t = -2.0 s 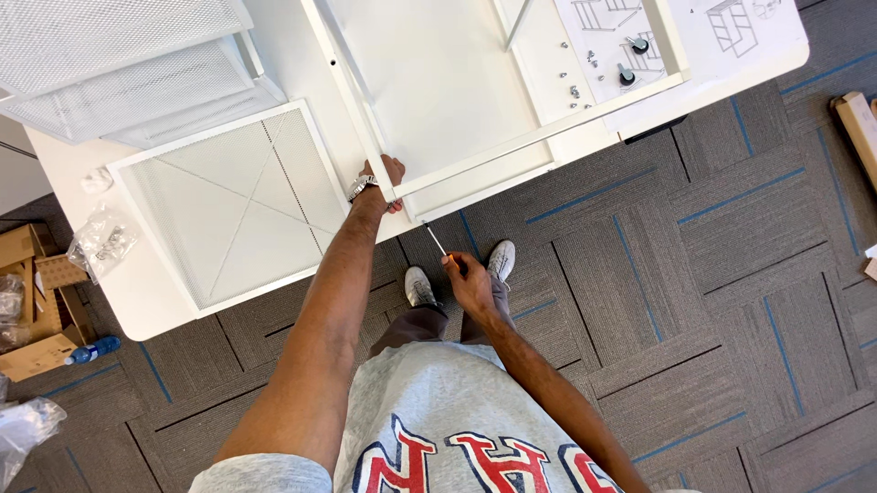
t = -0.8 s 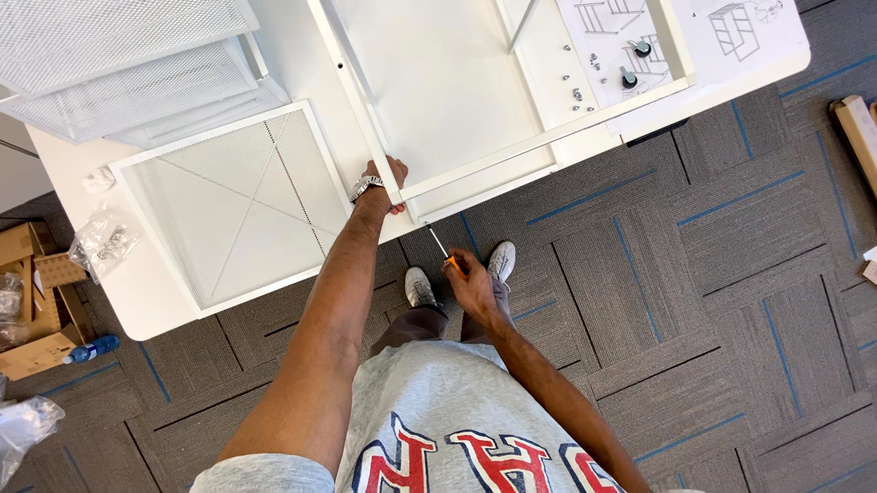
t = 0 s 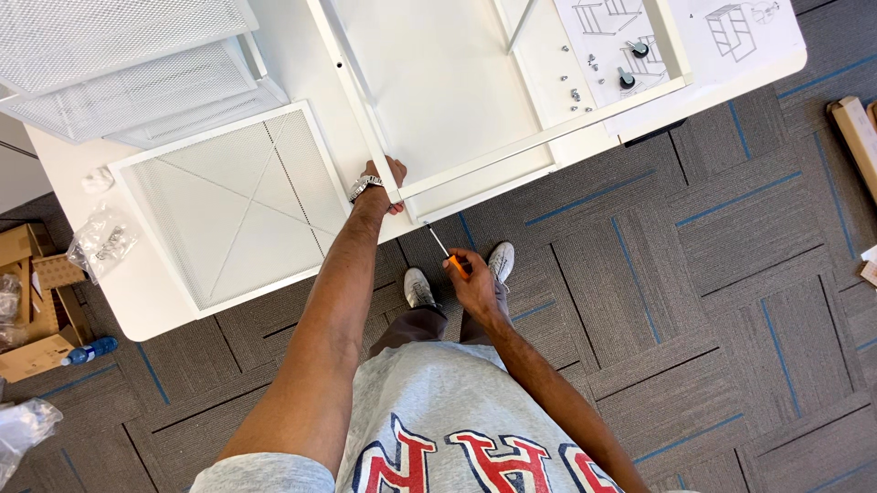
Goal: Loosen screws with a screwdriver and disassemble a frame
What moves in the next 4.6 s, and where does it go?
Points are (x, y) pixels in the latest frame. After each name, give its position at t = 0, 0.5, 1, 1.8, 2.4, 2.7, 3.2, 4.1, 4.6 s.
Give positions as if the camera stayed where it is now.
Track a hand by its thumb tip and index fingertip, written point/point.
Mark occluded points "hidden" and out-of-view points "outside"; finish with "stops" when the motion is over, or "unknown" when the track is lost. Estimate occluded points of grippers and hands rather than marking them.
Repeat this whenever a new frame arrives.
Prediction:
orange-handled screwdriver: (451, 259) (451, 259) (451, 259) (448, 255) (451, 259) (453, 259) (473, 242) (623, 91) (648, 73)
small silver screw: (426, 225) (426, 225) (426, 225) (425, 224) (428, 227) (430, 226) (449, 205) (599, 57) (606, 55)
left hand: (410, 171)/(398, 186) (410, 171)/(398, 184) (409, 173)/(397, 187) (410, 174)/(398, 189) (408, 174)/(398, 190) (407, 176)/(398, 193) (409, 173)/(401, 191) (399, 166)/(387, 187) (392, 164)/(382, 182)
right hand: (443, 260)/(449, 250) (443, 263)/(448, 252) (443, 263)/(450, 253) (441, 259)/(452, 250) (445, 263)/(455, 255) (444, 264)/(457, 256) (465, 248)/(475, 240) (619, 96)/(624, 90) (641, 77)/(643, 76)

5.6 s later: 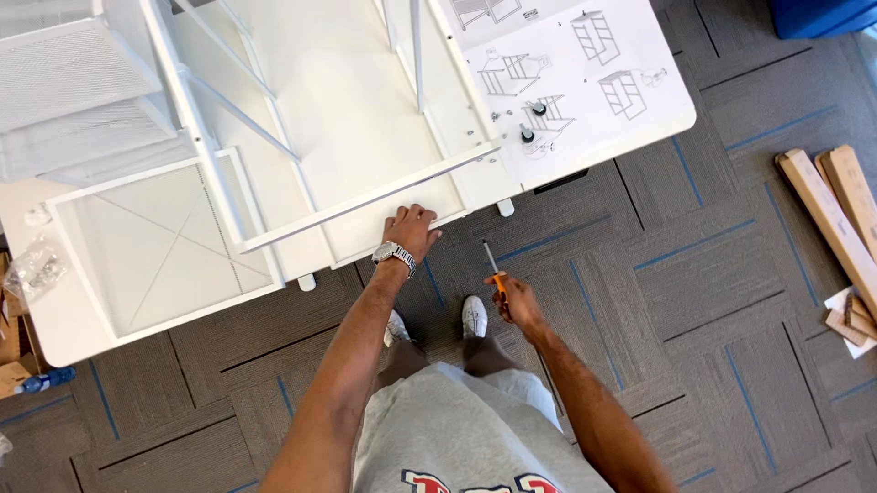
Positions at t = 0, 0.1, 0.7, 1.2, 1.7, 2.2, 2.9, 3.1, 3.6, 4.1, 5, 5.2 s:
orange-handled screwdriver: (497, 277) (499, 270) (489, 256) (489, 255) (488, 258) (487, 261) (482, 263) stops
left hand: (438, 233)/(435, 219) (438, 233)/(434, 223) (433, 234)/(430, 229) (424, 242)/(422, 231) (422, 249)/(421, 233) stops
right hand: (503, 273)/(489, 285) (493, 272)/(492, 276) (492, 253)/(481, 261) (492, 253)/(481, 261) (491, 255)/(480, 263) (489, 260)/(481, 264) (477, 267)/(477, 270) (477, 268)/(485, 267) (483, 261)/(477, 267) (488, 262)/(474, 271) (478, 267)/(486, 267) (489, 260)/(472, 266)

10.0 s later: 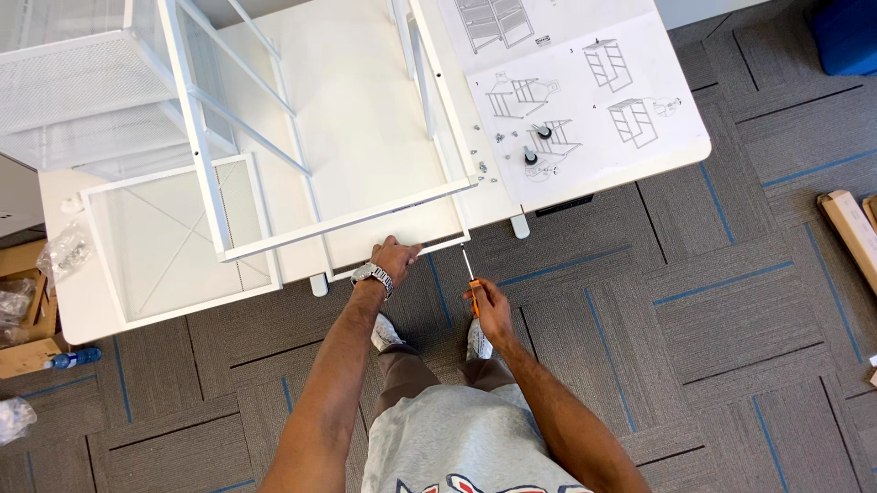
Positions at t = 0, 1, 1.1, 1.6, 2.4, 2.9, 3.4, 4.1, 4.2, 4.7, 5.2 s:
orange-handled screwdriver: (473, 281) (469, 280) (469, 281) (474, 280) (475, 282) (480, 281) (480, 280) (489, 269) (496, 252) (519, 160) (520, 163)
small silver screw: (463, 246) (463, 245) (464, 245) (464, 245) (466, 247) (465, 246) (466, 246) (475, 231) (485, 215) (502, 126) (498, 141)
right hand: (476, 282)/(471, 282) (473, 290)/(466, 283) (471, 288)/(466, 283) (469, 280)/(478, 279) (468, 282)/(476, 274) (463, 281)/(477, 275) (466, 283)/(480, 277) (472, 272)/(487, 265) (480, 253)/(495, 247) (515, 169)/(522, 156) (517, 172)/(522, 163)

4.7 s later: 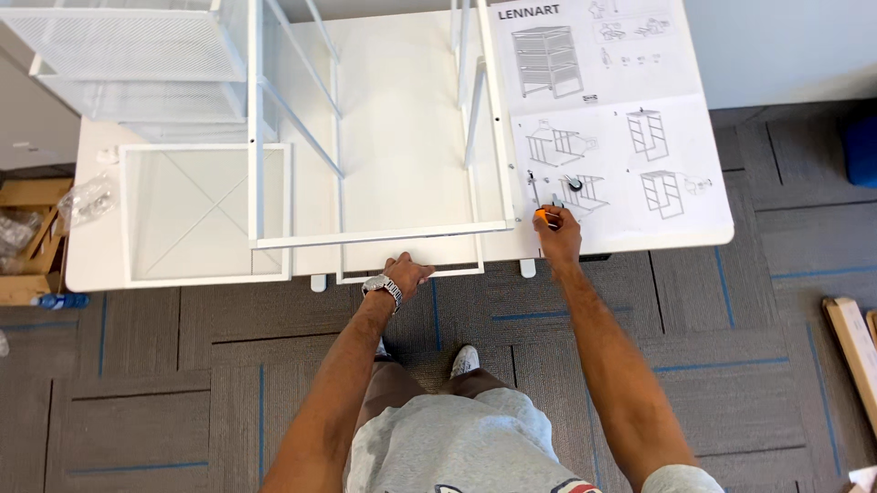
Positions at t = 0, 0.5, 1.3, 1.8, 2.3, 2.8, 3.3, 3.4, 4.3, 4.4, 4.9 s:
orange-handled screwdriver: (540, 211) (541, 214) (549, 215) (519, 244) (484, 275) (480, 271) (487, 269) (498, 267) stops
white metal drawer frame: (380, 130) (380, 130) (380, 130) (380, 130) (380, 130) (378, 129) (378, 134) (375, 139) (364, 145) (368, 145) (372, 145)
short white crossbar: (411, 275) (411, 275) (411, 275) (411, 275) (411, 275) (411, 275) (411, 275) (418, 284) (416, 282) (416, 286) (405, 295)
left hand: (422, 280)/(435, 270) (423, 282)/(432, 272) (413, 286)/(423, 278) (412, 284)/(423, 267) (306, 285)/(297, 309) (325, 277)/(319, 295) (335, 279)/(333, 295) (326, 278)/(323, 299) (395, 293)/(394, 279) (399, 292)/(399, 285) (390, 293)/(388, 292)
right hand: (534, 219)/(544, 208) (536, 222)/(542, 214) (549, 221)/(552, 212) (515, 252)/(519, 240) (475, 272)/(480, 267) (463, 266)/(476, 267) (461, 270)/(478, 268) (471, 267)/(489, 266) (469, 274)/(484, 272) stops

